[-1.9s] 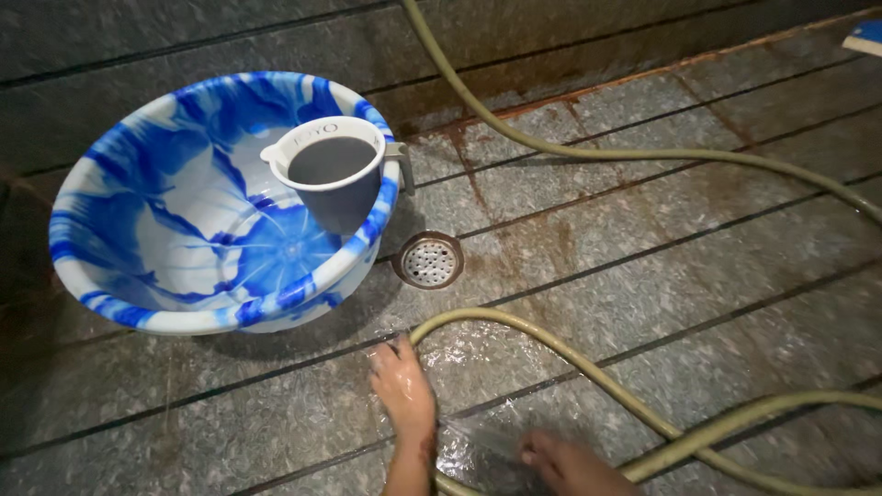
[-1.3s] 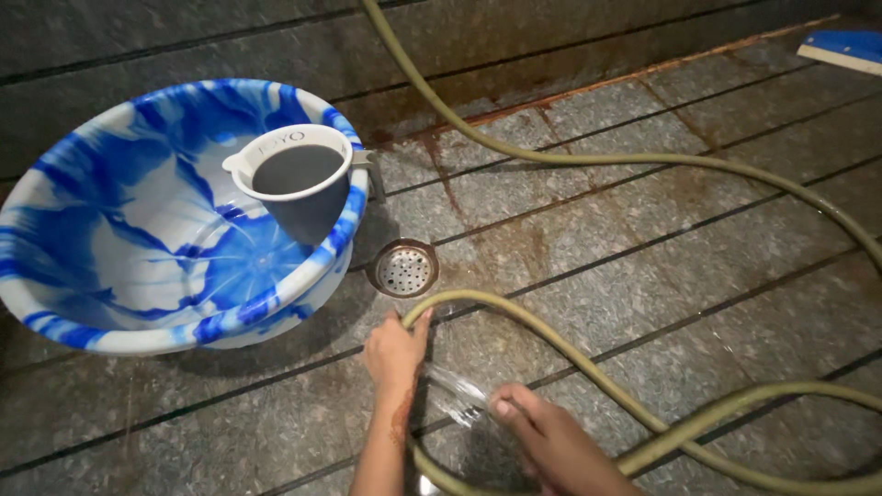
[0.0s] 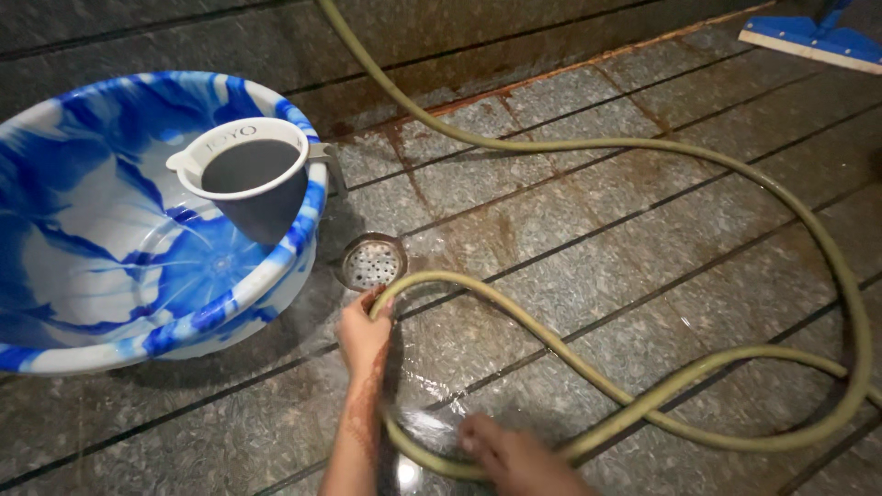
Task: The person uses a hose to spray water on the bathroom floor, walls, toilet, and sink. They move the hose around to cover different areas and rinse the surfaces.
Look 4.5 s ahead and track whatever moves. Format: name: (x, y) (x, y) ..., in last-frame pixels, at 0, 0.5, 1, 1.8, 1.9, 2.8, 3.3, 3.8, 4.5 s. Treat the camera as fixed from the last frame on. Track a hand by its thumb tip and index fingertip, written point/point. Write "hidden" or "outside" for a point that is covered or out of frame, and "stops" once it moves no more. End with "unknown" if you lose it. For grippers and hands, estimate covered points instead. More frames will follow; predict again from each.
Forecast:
olive green water hose: (661, 393) (667, 389) (671, 373) (848, 265) (854, 268) (864, 256) (859, 247) stops
left hand: (389, 301)/(379, 291) (390, 297)/(379, 284) (404, 305)/(378, 284) (620, 312)/(614, 307) (686, 335)/(678, 332) (850, 366)/(869, 345) outside (876, 352)/outside (868, 350)/outside
right hand: (463, 439)/(460, 423) (634, 467)/(633, 453) (766, 405)/(763, 405) outside outside outside outside outside outside

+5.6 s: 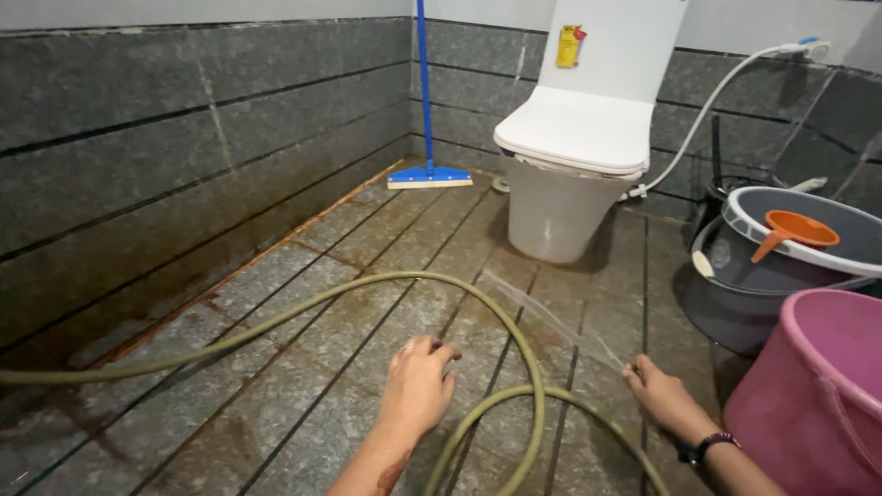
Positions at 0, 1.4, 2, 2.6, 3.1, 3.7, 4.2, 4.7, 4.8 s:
olive green water hose: (475, 292) (418, 273) (451, 289) (466, 286) (464, 284) (460, 282) (466, 218) outside outside
left hand: (455, 375)/(455, 356) (389, 393)/(387, 379) (387, 308)/(386, 300) (373, 296)/(371, 294) (386, 291)/(383, 287) (399, 288)/(395, 281) (408, 165)/(400, 151) outside outside
right hand: (626, 370)/(634, 371) (521, 383)/(526, 382) (597, 317)/(598, 318) (574, 326)/(577, 328) (573, 332)/(578, 336) (564, 296)/(571, 305) (573, 146)/(579, 161) outside outside

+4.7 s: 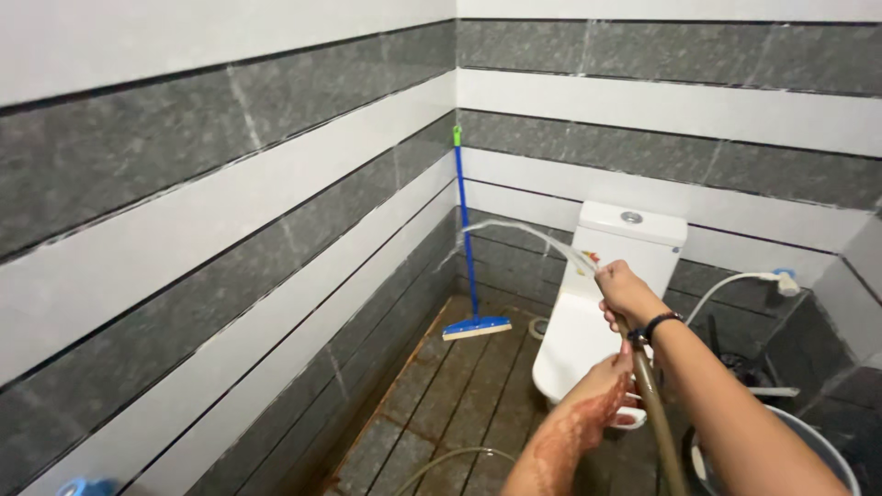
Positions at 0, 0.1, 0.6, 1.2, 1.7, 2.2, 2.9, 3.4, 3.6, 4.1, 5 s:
olive green water hose: (648, 393) (650, 379) (638, 273) (629, 261) (587, 315) (598, 340) hidden hidden hidden hidden hidden
left hand: (625, 350)/(639, 371) (632, 325)/(643, 343) (629, 232)/(644, 247) (520, 257)/(520, 261) (486, 295)/(488, 295) (482, 299)/(483, 300) (465, 301)/(465, 304) (449, 292)/(446, 297) (442, 293)/(441, 298) (437, 299)/(437, 303) (427, 313)/(427, 317)
right hand: (599, 273)/(601, 281) (607, 254)/(607, 261) (628, 173)/(621, 178) (601, 217)/(601, 225) (570, 288)/(568, 296) (578, 323)/(577, 330) (569, 304)/(568, 312) (545, 287)/(548, 294) (542, 290)/(545, 294) (540, 291)/(542, 297) (525, 341)/(524, 340)

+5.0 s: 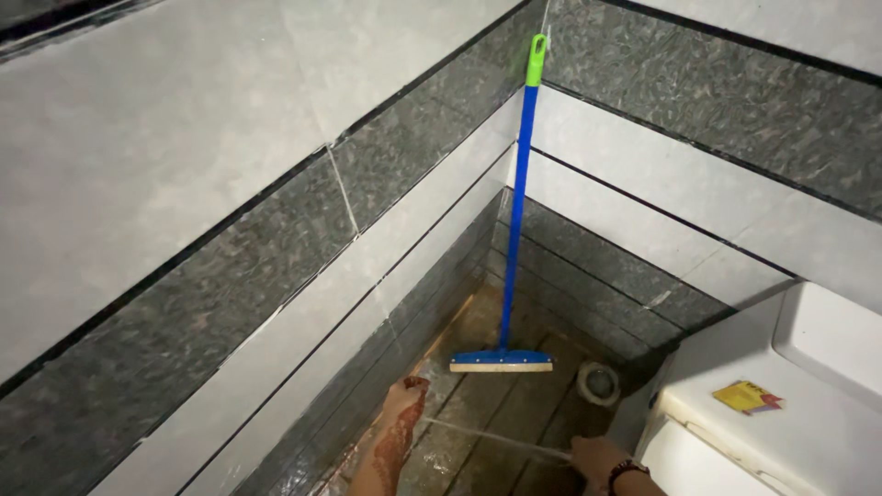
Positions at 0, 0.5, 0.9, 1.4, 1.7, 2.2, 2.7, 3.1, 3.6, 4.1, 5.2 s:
left hand: (425, 383)/(426, 384) (408, 387)/(408, 389) (399, 394)/(400, 394) (376, 444)/(379, 442) (352, 481)/(357, 477) outside outside outside (294, 370)/(308, 371) (273, 391)/(295, 370) unknown
right hand: (585, 471)/(582, 460) (615, 426)/(613, 420) (576, 425)/(576, 421) (610, 446)/(614, 440) outside/(626, 492) outside outside outside/(520, 487) (578, 425)/(587, 394) outside unknown

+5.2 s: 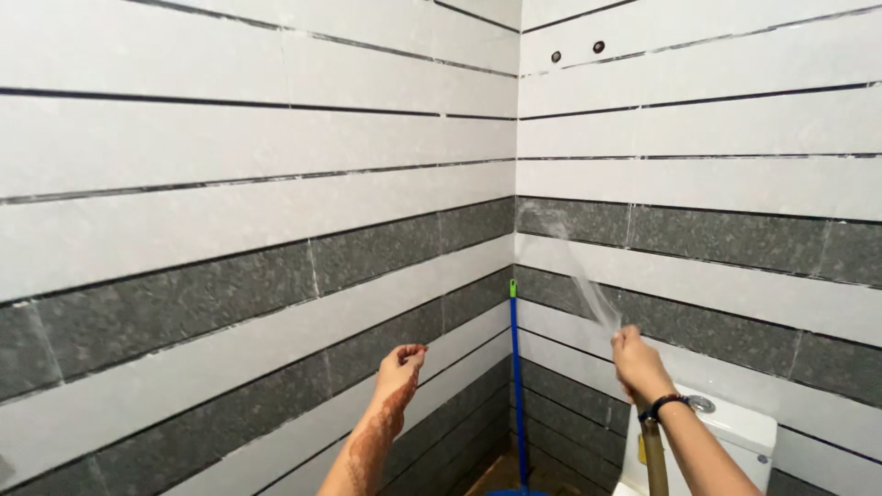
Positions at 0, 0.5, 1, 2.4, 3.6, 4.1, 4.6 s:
olive green water hose: (653, 452) outside outside outside outside outside outside
left hand: (422, 352)/(425, 351) (350, 388)/(358, 385) (220, 448)/(234, 443) outside outside outside outside
right hand: (614, 334)/(618, 340) (544, 357)/(552, 364) (435, 406)/(443, 410) outside outside outside outside

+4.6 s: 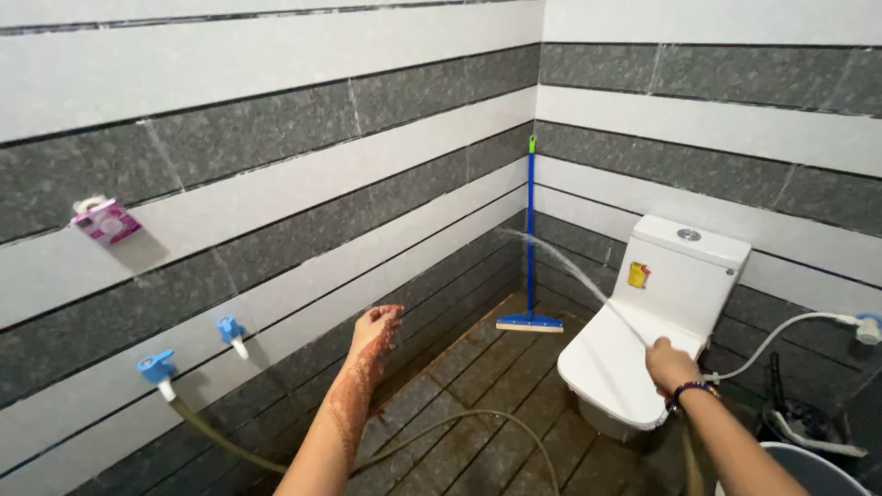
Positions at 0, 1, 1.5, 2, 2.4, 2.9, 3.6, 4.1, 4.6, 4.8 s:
olive green water hose: (482, 412) (604, 322) (653, 286) (705, 244) hidden hidden (744, 398) (758, 456) (768, 467) (764, 495)
left hand: (394, 310)/(398, 312) (471, 214)/(474, 215) (523, 187)/(522, 191) (608, 165)/(610, 170) (705, 197)/(710, 203) (843, 325)/(830, 341) (752, 370)/(754, 392) (748, 396)/(723, 419) (749, 404)/(735, 422) (745, 407)/(724, 417)
right hand: (650, 345)/(656, 355) (632, 231)/(635, 237) (619, 212)/(622, 219) (702, 177)/(712, 187) (828, 262)/(839, 276) (782, 288)/(785, 301) (778, 372)/(769, 374) (766, 405)/(754, 402) (748, 400)/(743, 409) (759, 420)/(757, 429)

